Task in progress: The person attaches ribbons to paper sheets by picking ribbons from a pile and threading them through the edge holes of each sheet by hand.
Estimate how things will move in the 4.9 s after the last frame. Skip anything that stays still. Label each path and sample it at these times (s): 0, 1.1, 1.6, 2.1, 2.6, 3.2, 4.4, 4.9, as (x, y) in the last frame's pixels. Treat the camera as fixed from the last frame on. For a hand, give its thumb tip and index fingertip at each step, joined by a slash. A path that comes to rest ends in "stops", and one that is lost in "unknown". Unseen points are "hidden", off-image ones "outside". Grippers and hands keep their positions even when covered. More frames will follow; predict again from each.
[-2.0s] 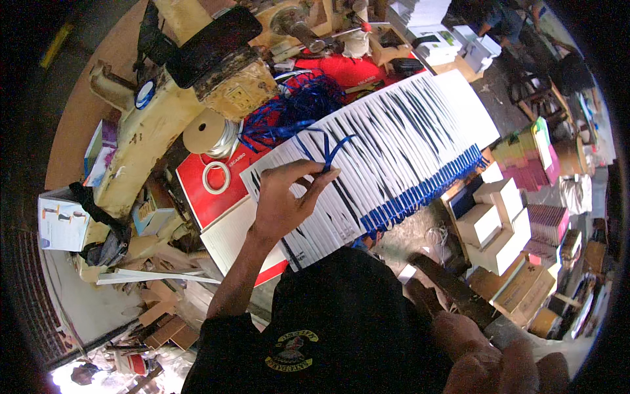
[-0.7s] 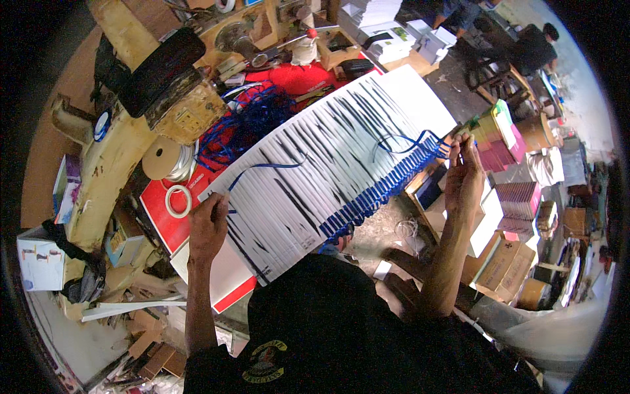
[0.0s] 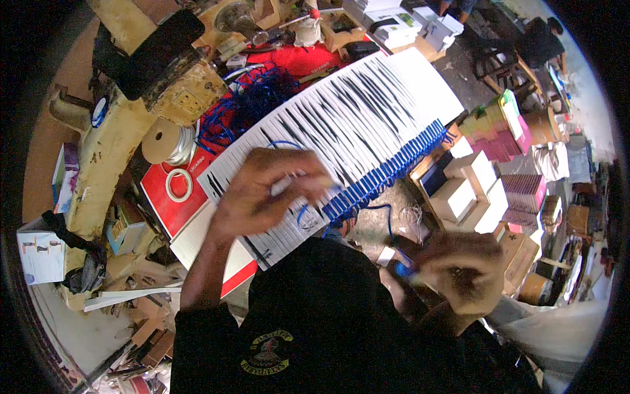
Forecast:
blue satin ribbon: (390, 225) (327, 229) (326, 225) (328, 224) hidden hidden hidden hidden
blue satin ribbon: (301, 211) (263, 160) (263, 160) (267, 162) (330, 282) (322, 232) stops
blue satin ribbon: (283, 144) (257, 148) (257, 148) (257, 148) (257, 148) (257, 148) (257, 148) (264, 160)
left hand: (317, 185)/(323, 184) (311, 203)/(309, 190) (325, 215)/(312, 189) (302, 210)/(293, 199) (311, 294)/(327, 290) (305, 208)/(307, 200) (318, 217)/(308, 200) (319, 209)/(315, 195)
right hand: (420, 283)/(414, 273) (335, 230)/(337, 230) (332, 224)/(336, 227) (350, 232)/(349, 223) (347, 308)/(342, 289) (330, 233)/(332, 234) (329, 227)/(334, 231) (364, 231)/(370, 215)

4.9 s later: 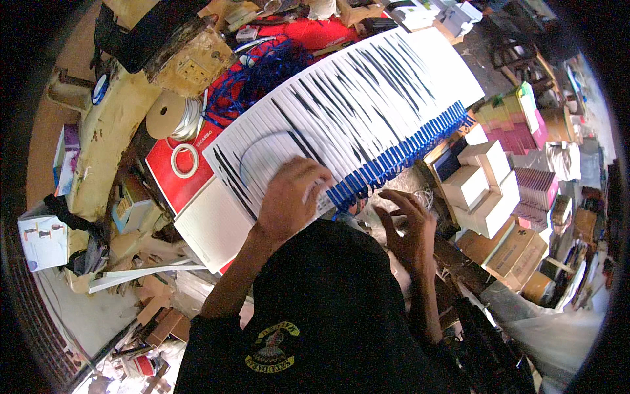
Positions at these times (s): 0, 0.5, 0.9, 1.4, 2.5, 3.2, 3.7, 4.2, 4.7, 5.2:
blue satin ribbon: (271, 134) (305, 179) (330, 213) (329, 207) hidden hidden hidden hidden hidden hidden
blue satin ribbon: hidden hidden hidden hidden hidden (281, 152) (287, 174) (384, 214) (354, 220) (327, 212)
blue satin ribbon: hidden hidden hidden hidden hidden (204, 115) (236, 137) (275, 151) (282, 167) (267, 173)
left hand: (329, 187)/(325, 172) (328, 241)/(333, 232) (309, 181)/(309, 169) (323, 196)/(314, 171) (246, 106)/(238, 108) (254, 171)/(248, 164) (318, 218)/(322, 197) (266, 168)/(270, 169) (294, 171)/(285, 148) (279, 182)/(267, 166)
right hand: (376, 212)/(383, 195) (344, 262)/(346, 254) (338, 217)/(339, 217) (337, 216)/(339, 216) (378, 202)/(381, 198) (302, 195)/(301, 171) (341, 204)/(342, 183) (523, 261)/(518, 264) (360, 238)/(361, 229) (334, 218)/(335, 220)

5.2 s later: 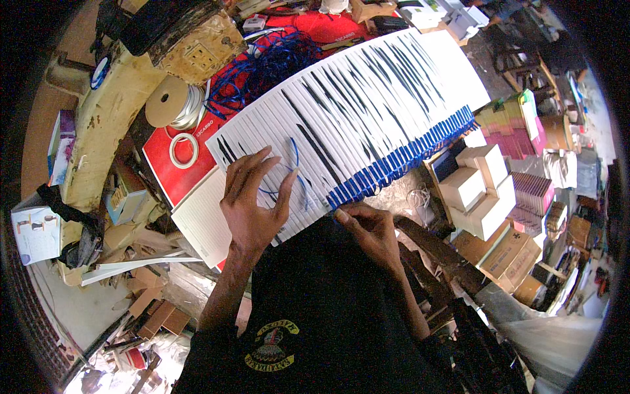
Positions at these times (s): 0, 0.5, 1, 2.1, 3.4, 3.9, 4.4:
blue satin ribbon: (291, 173) (291, 173) (291, 173) hidden (326, 216) (325, 213) (324, 210)
left hand: (288, 176)/(277, 159) (329, 199)/(317, 178) (301, 204)/(306, 174) (358, 256)/(356, 241) (307, 185)/(307, 171) (324, 199)/(310, 171) (322, 188)/(307, 162)
right hand: (340, 215)/(339, 217) (340, 215)/(340, 213) (355, 220)/(356, 214) (441, 244)/(446, 231) (335, 218)/(335, 216) stops

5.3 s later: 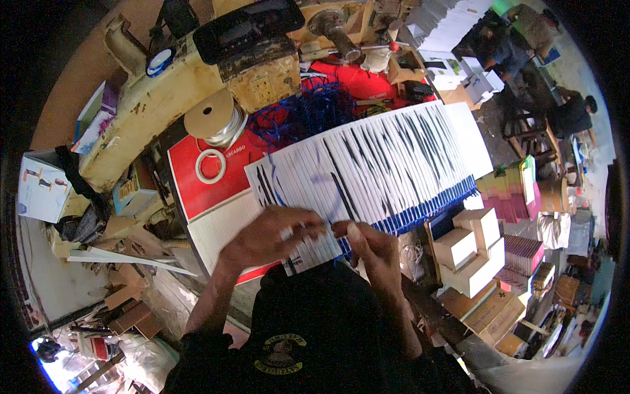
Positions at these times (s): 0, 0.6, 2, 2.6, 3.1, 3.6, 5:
blue satin ribbon: (330, 192) (363, 224) (335, 258) (337, 255) (335, 253) hidden hidden
blue satin ribbon: (277, 183) (339, 208) (322, 177) (322, 177) (322, 177) (353, 229) (333, 253)
left hand: (315, 231)/(321, 226) (285, 228)/(295, 226) (327, 233)/(331, 223) (333, 246)/(334, 224) (328, 238)/(328, 216) (314, 262)/(323, 257) (329, 243)/(327, 220)
right hand: (351, 227)/(344, 229) (463, 215)/(455, 206) (341, 262)/(338, 264) (340, 263)/(340, 260) (340, 254)/(341, 259) (361, 279)/(368, 261) (333, 261)/(335, 263)

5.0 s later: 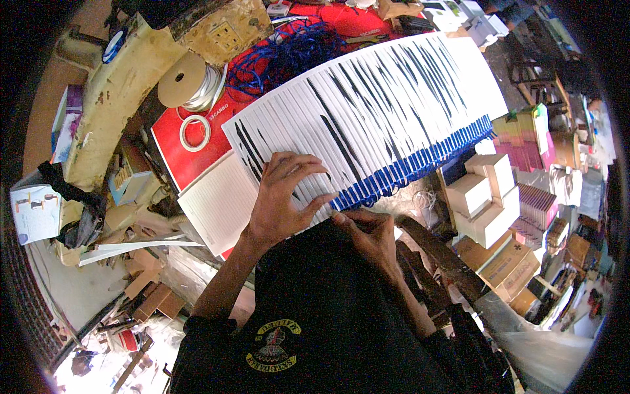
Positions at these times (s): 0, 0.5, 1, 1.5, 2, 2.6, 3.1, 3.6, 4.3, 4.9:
blue satin ribbon: hidden hidden hidden hidden (209, 132) (308, 200) (433, 247) (334, 222) (330, 214) (331, 209)
blue satin ribbon: hidden hidden hidden hidden (230, 121) (279, 211) (333, 105) (323, 134) stops
left hand: (329, 196)/(324, 171) (332, 202)/(325, 171) (318, 177)/(313, 155) (269, 70)/(264, 68) (241, 235)/(242, 222) (310, 250)/(340, 197) (320, 119)/(312, 135) (316, 166)/(320, 150) (316, 189)/(325, 179) (325, 206)/(328, 179)
right hand: (337, 216)/(340, 218) (335, 225)/(339, 221) (335, 202)/(343, 210) (355, 221)/(365, 218) (266, 222)/(271, 185) (305, 220)/(308, 197) (502, 302)/(522, 294) (343, 236)/(341, 234) (331, 226)/(333, 227) (335, 223)/(337, 225)

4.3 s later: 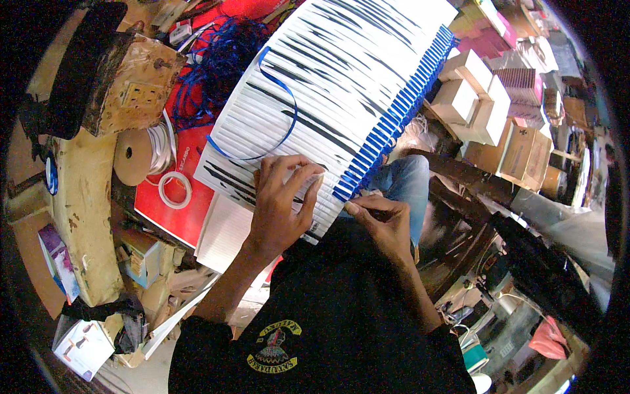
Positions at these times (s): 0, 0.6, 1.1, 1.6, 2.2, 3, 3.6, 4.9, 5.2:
blue satin ribbon: (291, 128) (291, 128) (327, 111) (439, 190) (346, 203) (341, 200) (350, 200) hidden hidden
blue satin ribbon: hidden hidden hidden hidden hidden hidden hidden (194, 141) (282, 328)
left hand: (316, 184)/(320, 170) (332, 195)/(322, 169) (307, 159)/(304, 150) (360, 286)/(362, 270) (313, 203)/(312, 193) (328, 199)/(318, 170) (224, 125)/(214, 118) (197, 160)/(193, 157) (295, 306)/(291, 312)
right hand: (349, 208)/(350, 207) (350, 203)/(353, 204) (377, 191)/(377, 180) (433, 208)/(418, 212) (358, 219)/(356, 213) (352, 209)/(349, 208) (363, 207)/(363, 200) (308, 224)/(305, 207) (304, 283)/(278, 251)

